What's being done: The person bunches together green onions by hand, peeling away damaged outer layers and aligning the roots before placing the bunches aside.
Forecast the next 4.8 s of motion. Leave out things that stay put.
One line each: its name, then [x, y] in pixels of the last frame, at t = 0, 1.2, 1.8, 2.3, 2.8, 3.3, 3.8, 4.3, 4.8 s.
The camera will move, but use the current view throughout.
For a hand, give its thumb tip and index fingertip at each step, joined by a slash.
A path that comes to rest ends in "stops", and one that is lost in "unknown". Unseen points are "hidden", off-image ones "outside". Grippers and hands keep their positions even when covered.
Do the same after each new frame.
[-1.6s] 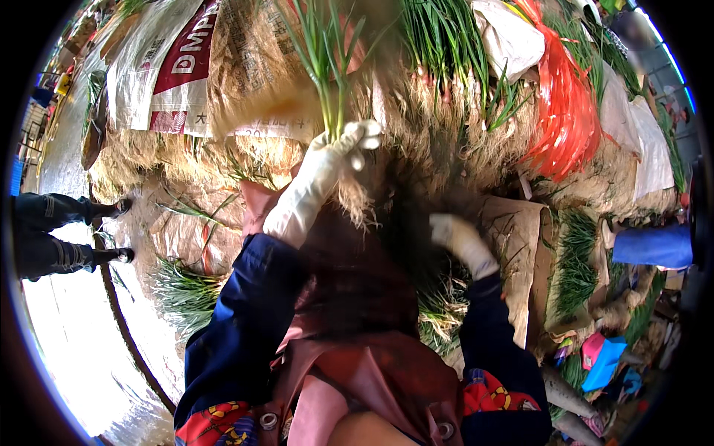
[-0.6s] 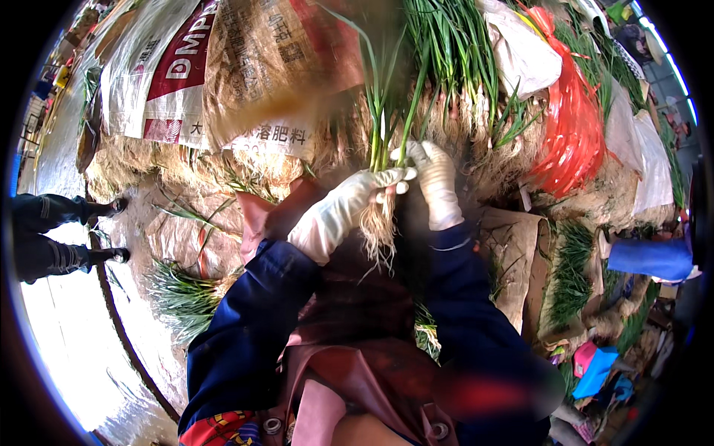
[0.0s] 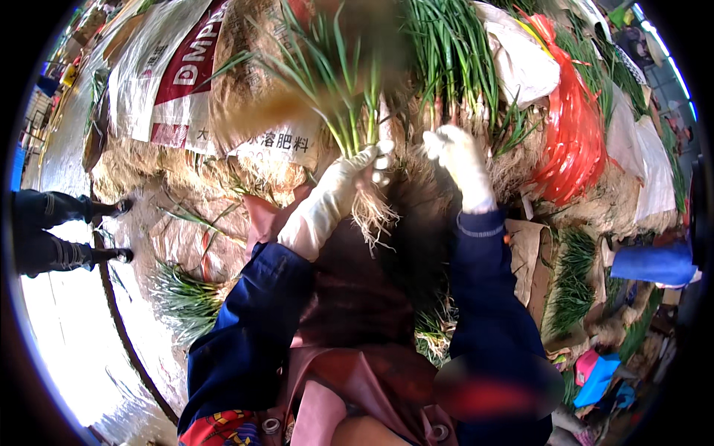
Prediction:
bunch of green onions: [356, 123] [381, 161] [276, 135] [355, 144] [364, 155] [368, 152] [331, 135] [367, 137] [360, 135]
left hand: [369, 147]/[383, 146] [397, 199]/[405, 198] [271, 162]/[293, 173] [390, 174]/[396, 172] [390, 185]/[397, 180] [396, 183]/[400, 182] [347, 166]/[360, 163] [394, 169]/[395, 175] [391, 175]/[393, 160]
right hand: [426, 141]/[430, 139] [400, 160]/[382, 170] [422, 171]/[435, 178] [387, 198]/[396, 189] [409, 146]/[385, 148] [400, 148]/[392, 148] [417, 174]/[425, 187] [390, 192]/[397, 190] [407, 158]/[402, 143]

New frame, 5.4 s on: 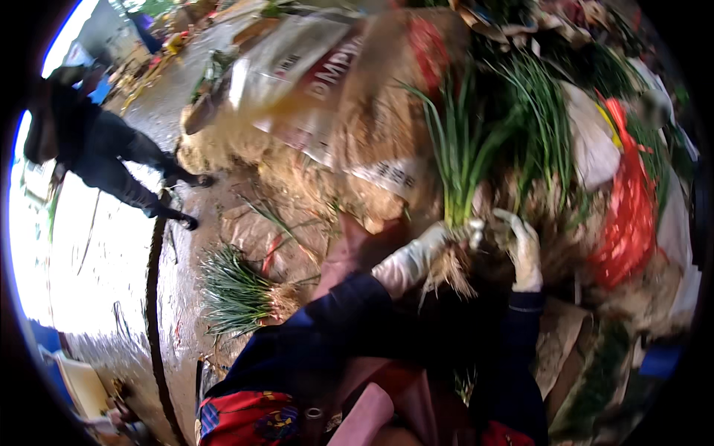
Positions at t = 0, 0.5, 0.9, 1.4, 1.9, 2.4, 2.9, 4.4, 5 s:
bunch of green onions: [459, 190] [482, 215] [476, 211] [473, 216] [468, 162] [463, 194] [471, 202] [452, 195] [459, 208]
left hand: [467, 230]/[478, 226] [487, 247]/[488, 248] [483, 243]/[486, 247] [469, 251]/[479, 251] [477, 186]/[480, 194] [479, 228]/[481, 235] [480, 223]/[485, 231] [469, 225]/[473, 226] [469, 240]/[476, 239]
right hand: [516, 218]/[502, 216] [486, 257]/[482, 256] [495, 228]/[488, 228] [554, 241]/[538, 238] [494, 234]/[498, 242] [470, 248]/[477, 241] [507, 207]/[493, 210] [473, 240]/[478, 236] [500, 213]/[485, 201]

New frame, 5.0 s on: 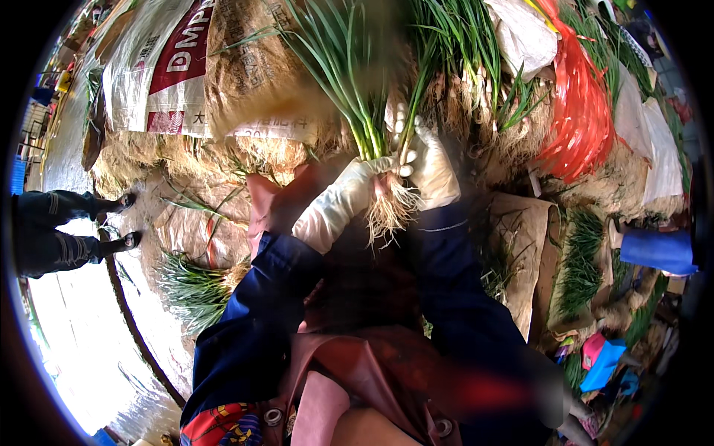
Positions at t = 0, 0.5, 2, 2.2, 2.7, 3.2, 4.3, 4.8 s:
bunch of green onions: [371, 126] [387, 133] [333, 112] [347, 114] [356, 122] [342, 101] [365, 121] [367, 142]
left hand: [393, 160]/[402, 156] [407, 168]/[420, 170] [367, 132]/[384, 127] [384, 135]/[390, 129] [385, 160]/[404, 159] [365, 123]/[385, 118] [393, 155]/[403, 152] [394, 179]/[403, 174]
right hand: [423, 121]/[401, 111] [452, 107]/[436, 108] [443, 97]/[451, 102] [392, 154]/[396, 151] [413, 120]/[408, 116] [437, 93]/[450, 100] [405, 180]/[406, 175] [421, 139]/[401, 140]

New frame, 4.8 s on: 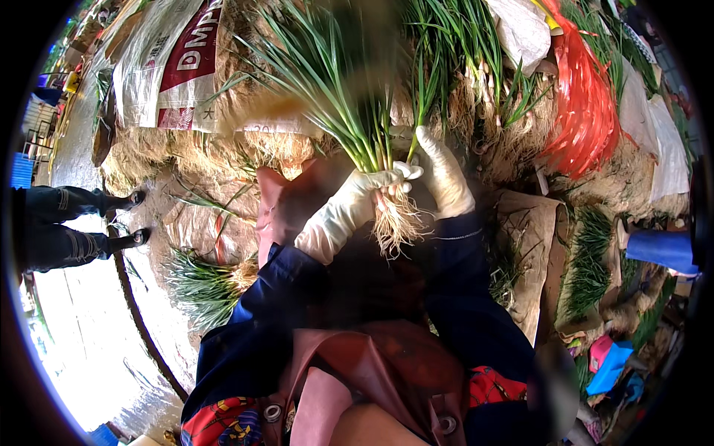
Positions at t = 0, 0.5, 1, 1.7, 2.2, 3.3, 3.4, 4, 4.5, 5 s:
bunch of green onions: [370, 136] [368, 138] [365, 143] [336, 140] [376, 133] [315, 79] [351, 63] [380, 107] [365, 110] [363, 110]
left hand: [398, 172]/[407, 168] [395, 167]/[403, 162] [384, 177]/[395, 173] [350, 177]/[364, 171] [409, 162]/[411, 168] [340, 110]/[370, 81] [389, 91]/[405, 82] [406, 139]/[428, 139] [385, 146]/[414, 143] [374, 145]/[398, 146]
right hand: [423, 132]/[404, 134] [415, 136]/[401, 140] [434, 166]/[431, 169] [419, 203]/[434, 201] [401, 146]/[405, 144] [453, 117]/[468, 129] [483, 75]/[496, 83] [445, 113]/[431, 119] [429, 171]/[424, 166] [426, 120]/[426, 120]

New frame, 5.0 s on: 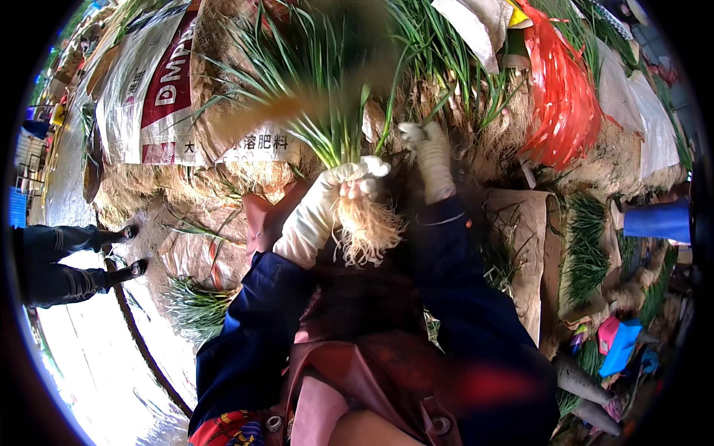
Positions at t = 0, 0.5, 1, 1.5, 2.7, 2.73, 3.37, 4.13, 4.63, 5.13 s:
bunch of green onions: [337, 132] [327, 135] [347, 138] [344, 139] [343, 147] [346, 145] [358, 158] [315, 145] [325, 154] [338, 153]
left hand: [350, 165]/[374, 162] [363, 160]/[371, 149] [385, 164]/[387, 167] [378, 164]/[382, 166] [370, 181]/[377, 167] [371, 179]/[378, 167] [381, 202]/[390, 200] [346, 193]/[355, 186] [361, 200]/[370, 189] [353, 193]/[363, 192]
right hand: [402, 132]/[402, 132] [433, 134]/[441, 134] [442, 138]/[456, 108] [389, 149]/[402, 112] [416, 134]/[425, 135] [414, 134]/[425, 134] [444, 184]/[455, 171] [469, 5]/[465, 1] [422, 117]/[407, 88] [409, 75]/[411, 83]

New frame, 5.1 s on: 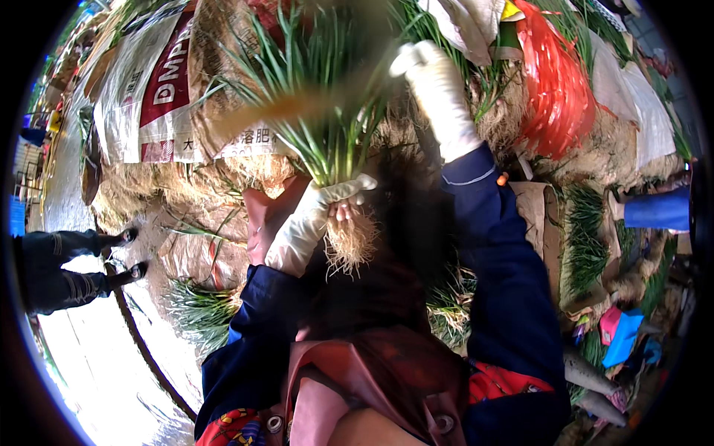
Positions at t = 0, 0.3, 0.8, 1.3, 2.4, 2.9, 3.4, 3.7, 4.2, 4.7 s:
bunch of green onions: [330, 145] [284, 124] [344, 143] [339, 150] [337, 129] [329, 135] [283, 81] [296, 98] [284, 103] [292, 101]
white woven sack: [464, 22] [464, 22] [464, 22] [464, 22] [464, 22] [464, 22] [464, 22] [465, 3] [421, 18] outside
left hand: [347, 184]/[357, 184] [306, 150]/[321, 153] [374, 185]/[384, 184] [362, 189]/[371, 185] [356, 168]/[370, 168] [346, 174]/[356, 182] [297, 108]/[313, 112] [303, 120]/[314, 125] [301, 121]/[315, 121] [317, 121]/[327, 125]
right hand: [399, 65]/[400, 73] [457, 107]/[469, 107] [384, 147]/[379, 148] [415, 175]/[418, 173] [421, 122]/[413, 130] [381, 140]/[370, 151] [423, 99]/[436, 96] [454, 44]/[452, 43] [409, 66]/[431, 72] [442, 53]/[435, 48]

